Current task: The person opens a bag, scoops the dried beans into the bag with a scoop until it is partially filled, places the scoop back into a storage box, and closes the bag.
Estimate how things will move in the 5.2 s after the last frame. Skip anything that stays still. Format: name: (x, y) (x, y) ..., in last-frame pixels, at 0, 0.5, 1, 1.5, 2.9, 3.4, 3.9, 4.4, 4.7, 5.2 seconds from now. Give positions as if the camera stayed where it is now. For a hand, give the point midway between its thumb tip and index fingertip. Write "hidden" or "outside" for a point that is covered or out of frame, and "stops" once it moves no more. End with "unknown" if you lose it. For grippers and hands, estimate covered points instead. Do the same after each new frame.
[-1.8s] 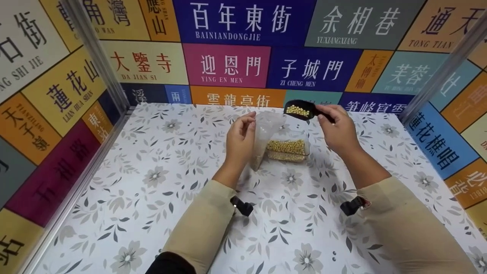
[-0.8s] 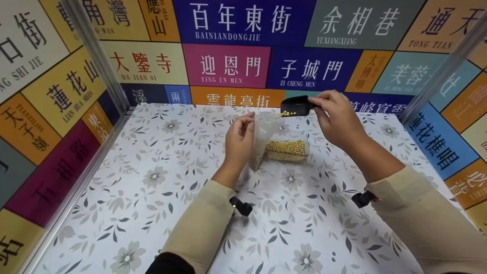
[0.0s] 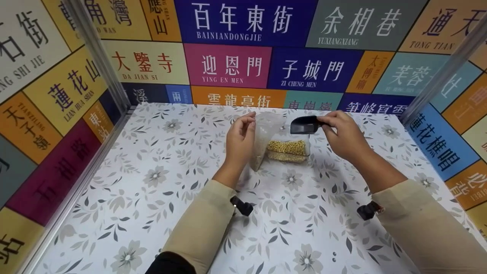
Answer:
black plastic scoop: (306, 125) (301, 146) (300, 150) (296, 149) (290, 149) (297, 142) (304, 126) (296, 111) stops
right hand: (324, 118) (317, 139) (314, 143) (308, 143) (306, 142) (315, 137) (322, 121) (315, 105) (310, 104) (311, 103)

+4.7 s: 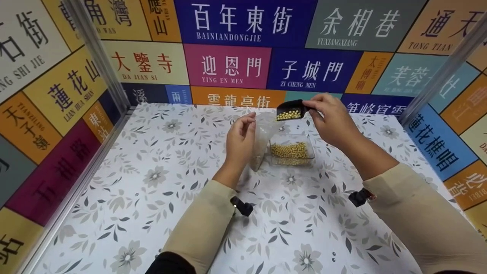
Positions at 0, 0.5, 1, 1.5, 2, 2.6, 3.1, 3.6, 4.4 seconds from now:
black plastic scoop: (293, 110) (293, 109) (303, 118) (302, 135) (300, 144) (295, 146) (285, 146) (285, 144) (294, 139)
right hand: (310, 104) (310, 103) (322, 113) (319, 130) (314, 138) (308, 137) (300, 139) (300, 138) (312, 135)

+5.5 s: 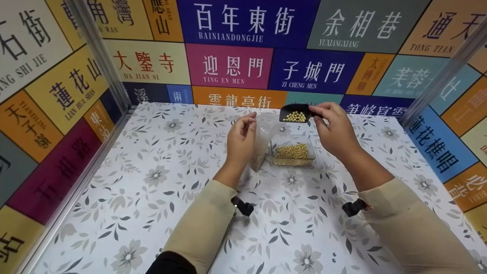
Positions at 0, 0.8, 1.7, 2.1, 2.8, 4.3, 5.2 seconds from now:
black plastic scoop: (298, 113) (300, 115) (305, 148) (301, 150) (287, 150) (302, 124) (291, 112)
right hand: (316, 109) (319, 110) (318, 140) (312, 142) (301, 144) (322, 119) (308, 105)

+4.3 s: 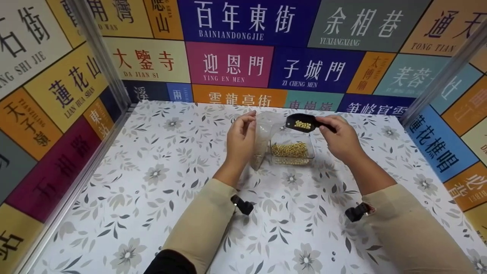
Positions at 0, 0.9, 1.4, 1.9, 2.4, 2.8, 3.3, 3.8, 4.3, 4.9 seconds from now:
clear plastic zip bag: (263, 138) (263, 138) (263, 139) (264, 138) (264, 138) (264, 138) (264, 138) (262, 138) (258, 139) (253, 146)
black plastic scoop: (303, 123) (292, 111) (303, 117) (295, 136) (288, 151) (312, 154) stops
left hand: (260, 118) (260, 118) (260, 117) (259, 118) (260, 118) (260, 117) (260, 117) (256, 113) (254, 113) (250, 122)
right hand: (322, 118) (309, 104) (323, 112) (314, 132) (304, 145) (303, 137) (294, 123) (277, 126) (271, 130) (272, 136)

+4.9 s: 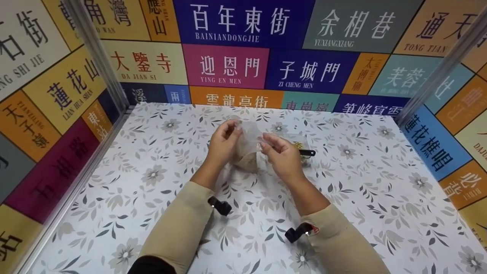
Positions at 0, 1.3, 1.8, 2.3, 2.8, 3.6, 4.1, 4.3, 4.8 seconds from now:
clear plastic zip bag: (249, 146) (240, 163) (241, 162) (242, 162) (242, 165) (242, 165) (242, 165) (243, 166) (243, 170)
left hand: (246, 123) (231, 138) (231, 139) (235, 139) (241, 143) (240, 142) (241, 144) (245, 144) (248, 146)
right hand: (267, 136) (266, 141) (266, 142) (264, 141) (259, 145) (258, 146) (258, 147) (256, 147) (252, 149)

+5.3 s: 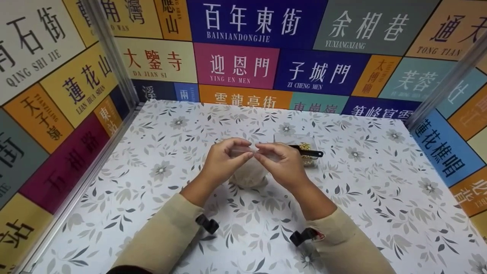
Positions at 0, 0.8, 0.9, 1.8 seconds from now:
clear plastic zip bag: (250, 168) (251, 162) (251, 162) (249, 150)
left hand: (257, 146) (241, 135) (240, 135) (227, 122)
right hand: (260, 148) (276, 138) (277, 139) (285, 126)

